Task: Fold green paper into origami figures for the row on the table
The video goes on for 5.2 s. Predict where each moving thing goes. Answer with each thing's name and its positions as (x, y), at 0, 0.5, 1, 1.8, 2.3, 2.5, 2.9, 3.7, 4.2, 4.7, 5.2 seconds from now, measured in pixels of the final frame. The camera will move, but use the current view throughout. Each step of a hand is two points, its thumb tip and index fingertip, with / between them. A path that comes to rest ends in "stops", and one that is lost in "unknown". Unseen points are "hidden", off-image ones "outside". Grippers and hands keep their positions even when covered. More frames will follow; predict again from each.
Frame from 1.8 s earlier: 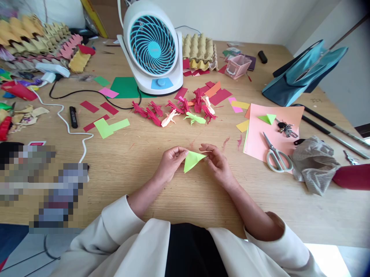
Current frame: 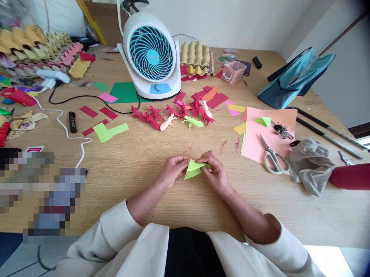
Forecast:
folded light green paper: (194, 168) (192, 168) (194, 168) (194, 156) (198, 155) (196, 155) (196, 156) (197, 159) stops
left hand: (194, 160)/(194, 163) (193, 160)/(194, 159) (197, 166)/(196, 156) (192, 157)/(189, 147) (196, 162)/(192, 166) (195, 161)/(189, 167) (195, 161)/(188, 167) (194, 161)/(190, 165) stops
right hand: (202, 165)/(195, 163) (201, 164)/(194, 169) (202, 164)/(194, 167) (189, 169)/(193, 173) (191, 168)/(195, 173) (190, 169)/(194, 173) (190, 169)/(195, 174) (191, 166)/(196, 172) (194, 163)/(197, 167) (193, 164)/(196, 168) (191, 167)/(193, 166)

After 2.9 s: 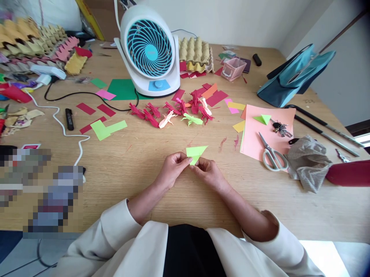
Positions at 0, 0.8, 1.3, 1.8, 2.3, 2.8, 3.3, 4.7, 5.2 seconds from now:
right hand: (189, 167)/(194, 171) (190, 164)/(195, 170) (193, 160)/(196, 165) (192, 161)/(196, 166) (191, 164)/(192, 164) (194, 160)/(195, 162) (190, 166)/(195, 168) (196, 158)/(200, 162) (196, 159)/(201, 163)

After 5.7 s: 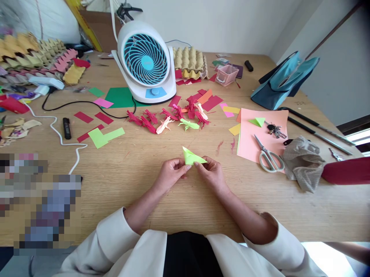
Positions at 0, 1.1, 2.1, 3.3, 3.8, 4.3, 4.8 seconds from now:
left hand: (194, 166)/(190, 168) (194, 166)/(187, 171) (193, 166)/(186, 170) (192, 165)/(184, 170) (192, 165)/(183, 169) (191, 165)/(182, 169) (191, 165)/(186, 168)

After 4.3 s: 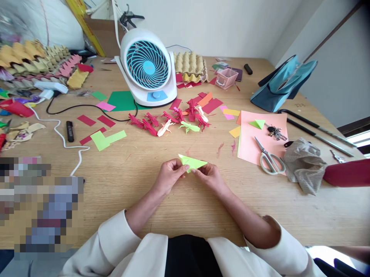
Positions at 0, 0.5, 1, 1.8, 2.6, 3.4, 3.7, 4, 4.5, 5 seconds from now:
left hand: (192, 167)/(183, 171) (192, 167)/(187, 170) (191, 165)/(186, 168) (190, 163)/(184, 169) (193, 168)/(191, 167) (192, 167)/(186, 171) (191, 166)/(184, 172) (192, 166)/(185, 172) (188, 163)/(182, 167) (184, 159)/(182, 162)
right hand: (189, 171)/(194, 172) (192, 170)/(199, 170) (196, 164)/(199, 176) (197, 163)/(199, 176) (188, 173)/(192, 176) (190, 172)/(197, 176) (189, 173)/(194, 175) (188, 171)/(191, 175) (189, 171)/(192, 174) (189, 171)/(202, 177)

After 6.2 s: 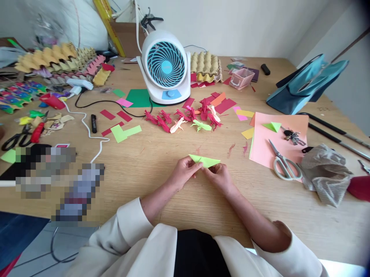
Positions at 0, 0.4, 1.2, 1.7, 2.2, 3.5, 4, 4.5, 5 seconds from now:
folded light green paper: (205, 162) (206, 160) (201, 166) (205, 171) (202, 174) (204, 163) (197, 160) (202, 156) (203, 159)
left hand: (205, 163)/(201, 164) (204, 164)/(198, 168) (201, 160)/(198, 165) (207, 167)/(204, 171) (206, 169)/(203, 171) (200, 163)/(196, 169) (194, 156)/(190, 164) (198, 159)/(193, 165) (200, 162)/(193, 168)
right hand: (199, 168)/(211, 176) (201, 167)/(206, 173) (202, 168)/(205, 170) (204, 176)/(205, 178) (202, 176)/(203, 180) (199, 170)/(207, 174) stops

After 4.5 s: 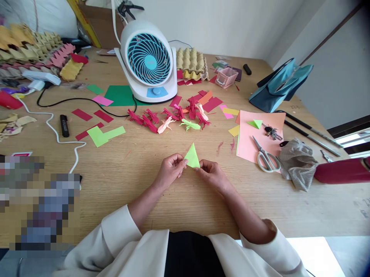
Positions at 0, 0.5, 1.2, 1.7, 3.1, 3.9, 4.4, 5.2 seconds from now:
folded light green paper: (192, 157) (193, 160) (195, 161) (190, 161) (192, 163) (192, 172) (194, 179) (190, 186)
left hand: (189, 160)/(184, 166) (191, 162)/(184, 169) (192, 164)/(187, 171) (187, 160)/(185, 166) (189, 164)/(191, 162) (187, 169)/(190, 163) (188, 172)/(192, 170) (186, 173)/(191, 175)
right hand: (193, 169)/(199, 173) (192, 171)/(196, 174) (192, 172)/(202, 175) (194, 173)/(201, 177) (197, 164)/(200, 164) (195, 170)/(192, 165) (195, 173)/(194, 172) (195, 181)/(193, 182)

